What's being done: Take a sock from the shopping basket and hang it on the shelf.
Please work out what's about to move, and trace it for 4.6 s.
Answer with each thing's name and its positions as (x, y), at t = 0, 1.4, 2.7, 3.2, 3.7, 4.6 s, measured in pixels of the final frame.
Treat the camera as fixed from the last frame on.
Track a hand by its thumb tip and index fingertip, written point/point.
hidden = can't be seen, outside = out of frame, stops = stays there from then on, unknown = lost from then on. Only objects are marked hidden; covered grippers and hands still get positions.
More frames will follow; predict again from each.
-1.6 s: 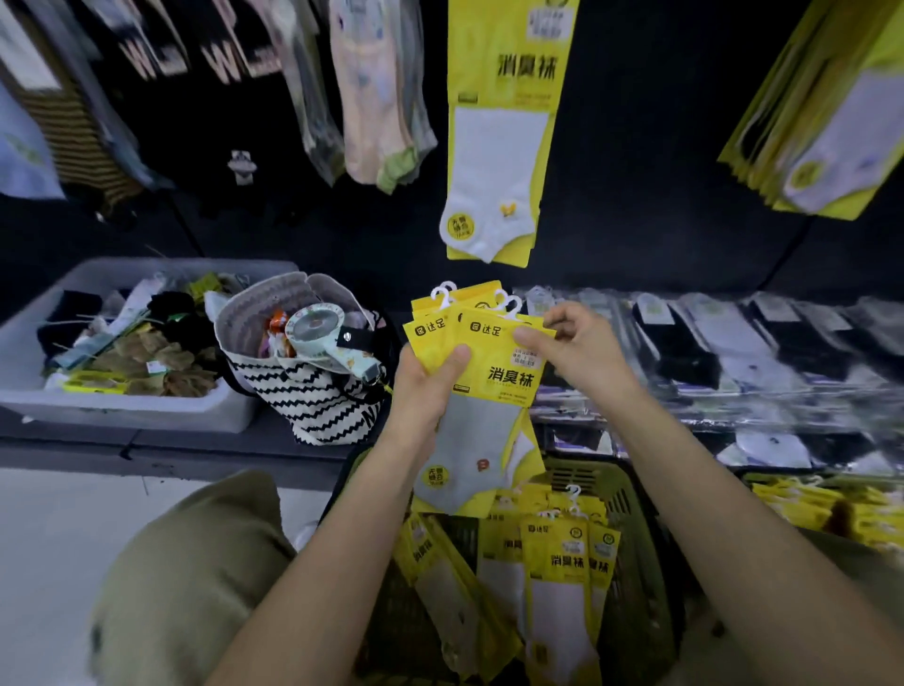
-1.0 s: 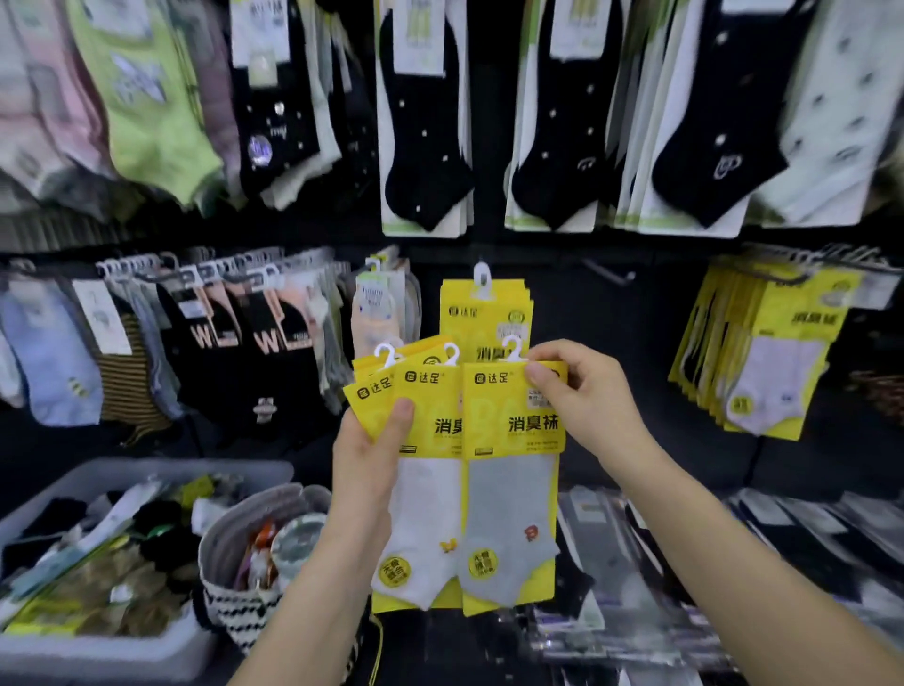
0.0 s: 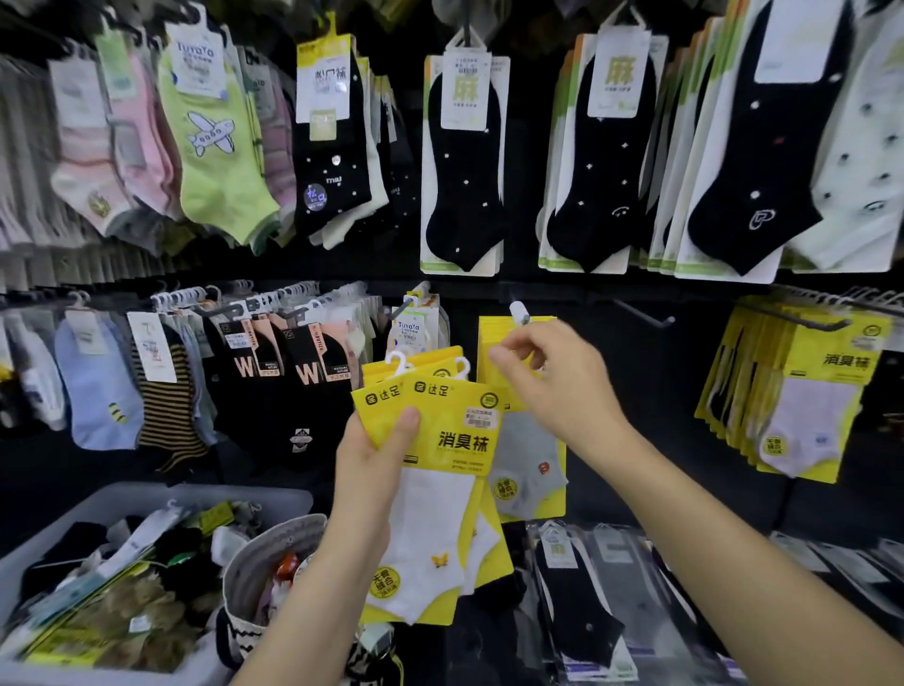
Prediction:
white butterfly socks on yellow card: (429, 498) (520, 435) hidden hidden hidden hidden
white butterfly socks on yellow card: hidden (449, 501) (528, 457) (535, 468) (533, 459) (523, 442)
left hand: (409, 407)/(404, 389) (419, 417)/(430, 405) (414, 422)/(437, 420) (411, 427)/(431, 426) (405, 423)/(423, 421) (393, 417)/(413, 416)
right hand: (497, 345)/(501, 352) (530, 301)/(527, 305) (536, 338)/(541, 335) (535, 351)/(542, 352) (537, 341)/(541, 342) (526, 336)/(532, 339)

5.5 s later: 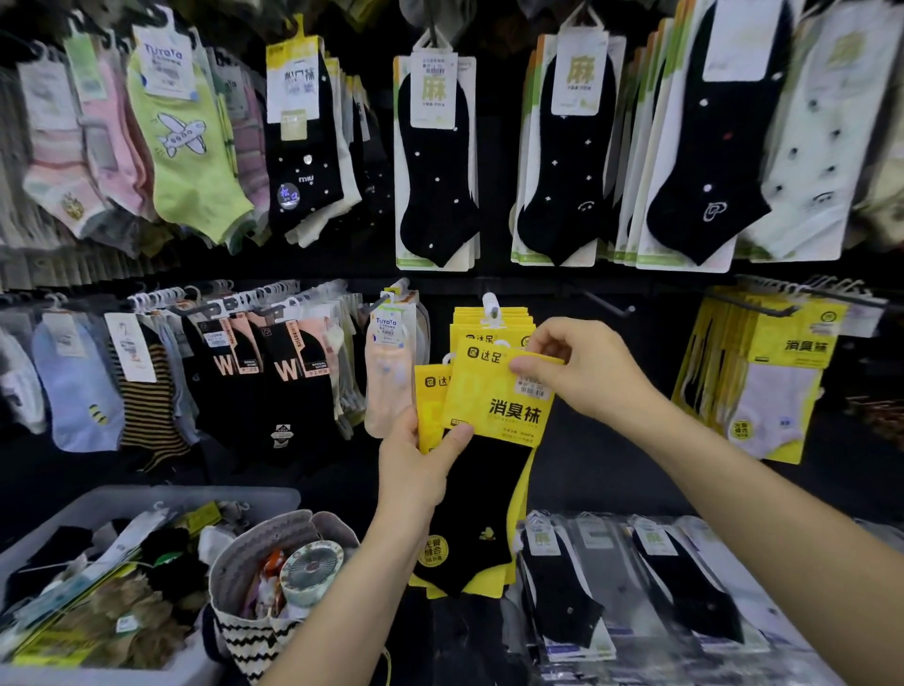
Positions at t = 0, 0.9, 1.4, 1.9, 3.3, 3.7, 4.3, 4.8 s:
black socks on yellow card: (484, 467) (476, 473) (485, 434) (490, 431) hidden hidden hidden hidden
plain white socks on yellow card: (429, 396) (430, 410) (433, 474) (385, 487) (498, 427) stops
left hand: (467, 425)/(457, 406) (457, 437)/(452, 420) (418, 408)/(430, 408) (354, 418)/(365, 424) (468, 384)/(456, 383) (457, 447)/(436, 441) outside outside
right hand: (505, 358)/(522, 363) (483, 358)/(487, 360) (493, 302)/(493, 301) (496, 304)/(491, 312) (494, 298)/(493, 303) (527, 330)/(522, 316) outside outside

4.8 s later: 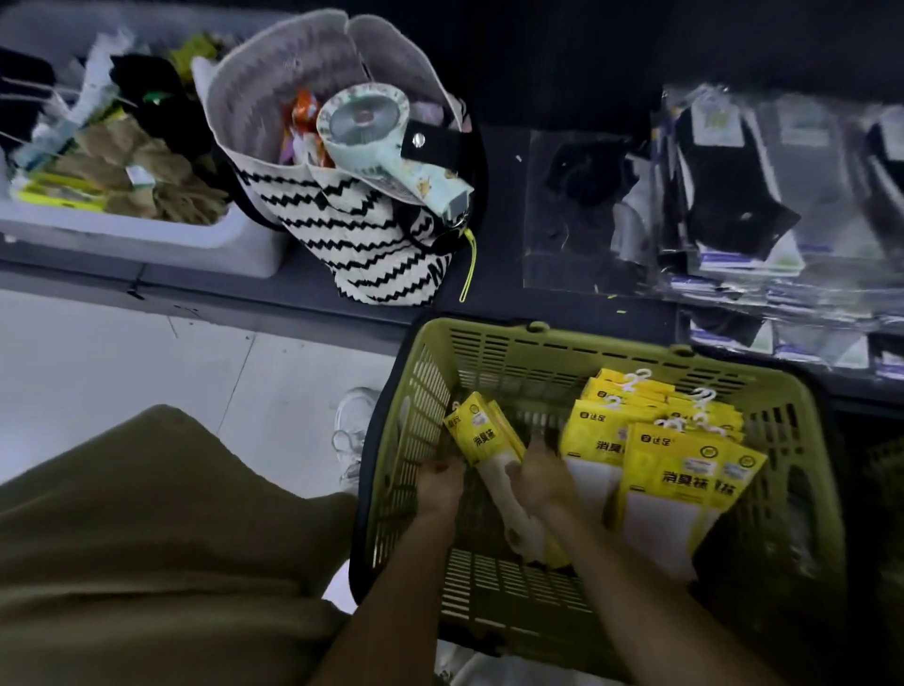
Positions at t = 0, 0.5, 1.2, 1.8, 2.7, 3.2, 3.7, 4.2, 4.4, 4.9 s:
cream socks on yellow card: (501, 478) (505, 469) (536, 425) (799, 215) hidden hidden hidden hidden hidden hidden
left hand: (460, 466)/(466, 469) (490, 442)/(489, 420) (537, 386)/(529, 361) outside/(744, 9) unknown
right hand: (506, 466)/(525, 448) (519, 474)/(513, 462) (570, 376)/(577, 361) outside unknown

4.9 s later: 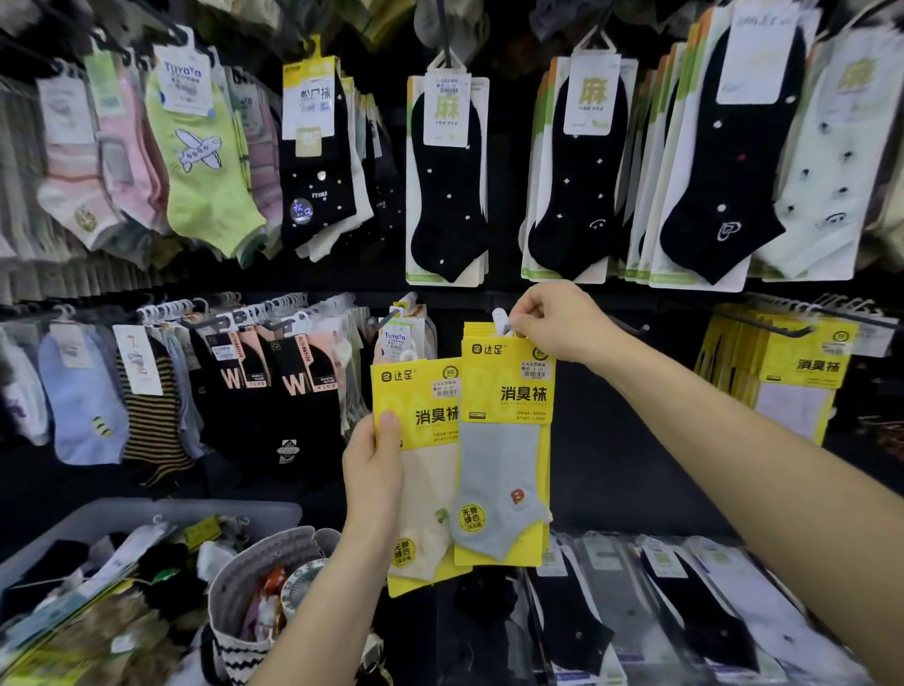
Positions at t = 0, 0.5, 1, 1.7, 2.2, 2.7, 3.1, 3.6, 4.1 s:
cream socks on yellow card: (425, 472) (440, 477) (507, 449) (504, 446) (497, 442) (502, 446) stops
left hand: (385, 411)/(407, 426) (419, 405)/(436, 428) (476, 395)/(484, 397) (494, 426)/(486, 387) (496, 458)/(490, 438) (518, 357)/(487, 336) (445, 325)/(463, 331) (462, 315)/(497, 331) (450, 361)/(498, 374)
right hand: (514, 313)/(511, 326) (482, 330)/(484, 341) (520, 306)/(518, 318) (526, 388)/(540, 362) (503, 490)/(516, 454) (496, 382)/(525, 340) (553, 333)/(538, 334) (540, 316)/(539, 342) (553, 365)/(523, 370)

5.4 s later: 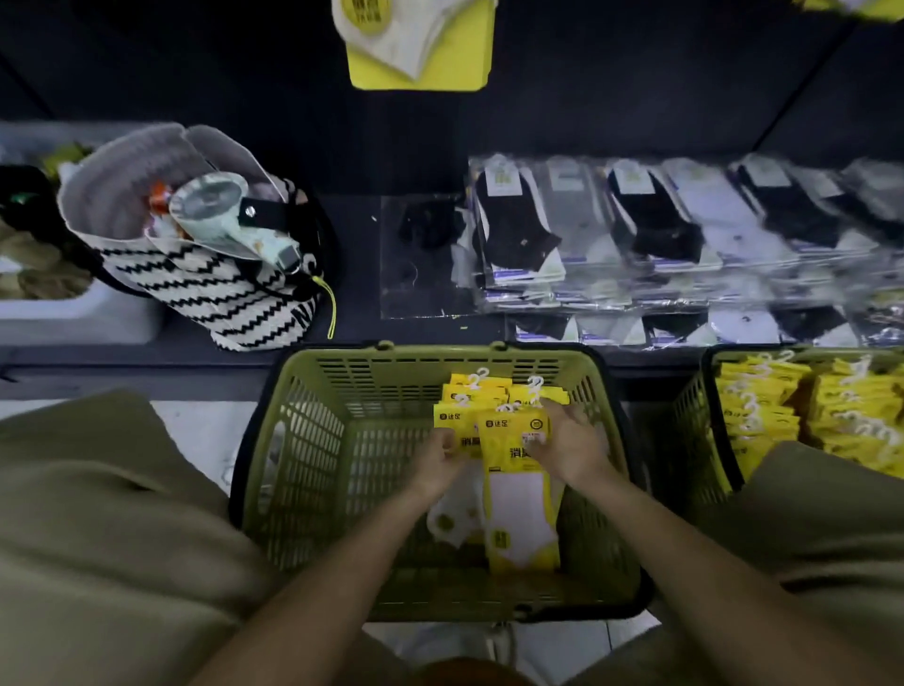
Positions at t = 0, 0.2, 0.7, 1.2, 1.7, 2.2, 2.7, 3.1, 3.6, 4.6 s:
pale pink socks on yellow card: (517, 488) (518, 488) (521, 492) (402, 470) (376, 491) (409, 390) (408, 232) (414, 15) outside outside
cream socks on yellow card: hidden hidden hidden hidden hidden hidden hidden (280, 35) outside outside
left hand: (465, 451)/(458, 436) (501, 453)/(492, 436) (520, 460)/(507, 433) (399, 441)/(406, 406) (367, 475)/(359, 439) (410, 335)/(396, 296) (381, 86)/(363, 59) outside outside outside
right hand: (525, 441)/(543, 398) (534, 437)/(572, 419) (516, 454)/(542, 447) (406, 447)/(418, 416) (380, 468)/(395, 436) (438, 319)/(456, 324) outside outside outside unknown

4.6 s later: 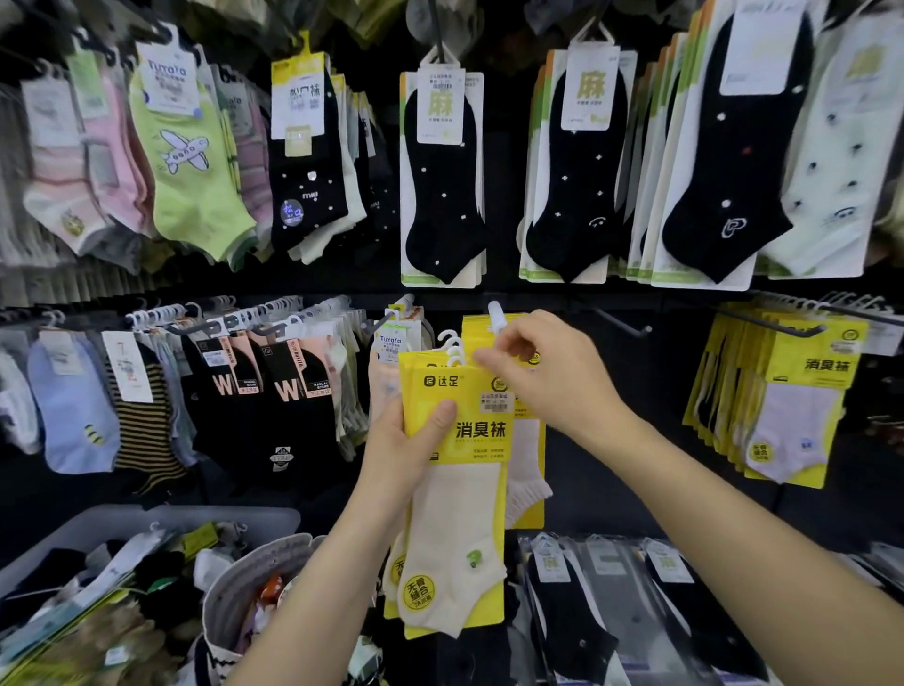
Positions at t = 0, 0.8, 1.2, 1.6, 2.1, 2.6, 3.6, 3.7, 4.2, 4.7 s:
cream socks on yellow card: (455, 495) (513, 464) (499, 458) (506, 468) (506, 468) hidden hidden hidden hidden hidden
cream socks on yellow card: hidden (443, 500) (398, 517) (418, 517) (498, 500) (503, 455) hidden hidden hidden hidden
lavender socks on yellow card: hidden hidden hidden hidden (430, 514) (379, 522) (510, 459) (507, 457) (523, 457) hidden
lavender socks on yellow card: hidden hidden hidden hidden hidden (370, 379) (421, 492) (407, 492) (450, 509) (504, 468)
left hand: (450, 405)/(449, 390) (447, 413)/(455, 386) (377, 433)/(382, 429) (416, 431)/(410, 423) (411, 410)/(425, 401) (330, 416)/(356, 430) (390, 414)/(407, 426) (369, 418)/(389, 430) (429, 424)/(445, 438) (483, 386)/(477, 386)
right hand: (475, 350)/(499, 349) (525, 315)/(525, 327) (503, 326)/(508, 342) (445, 375)/(470, 383) (527, 342)/(527, 355) (502, 324)/(502, 337) (526, 323)/(527, 339) (517, 325)/(523, 343) (500, 336)/(507, 340) (512, 318)/(520, 335)

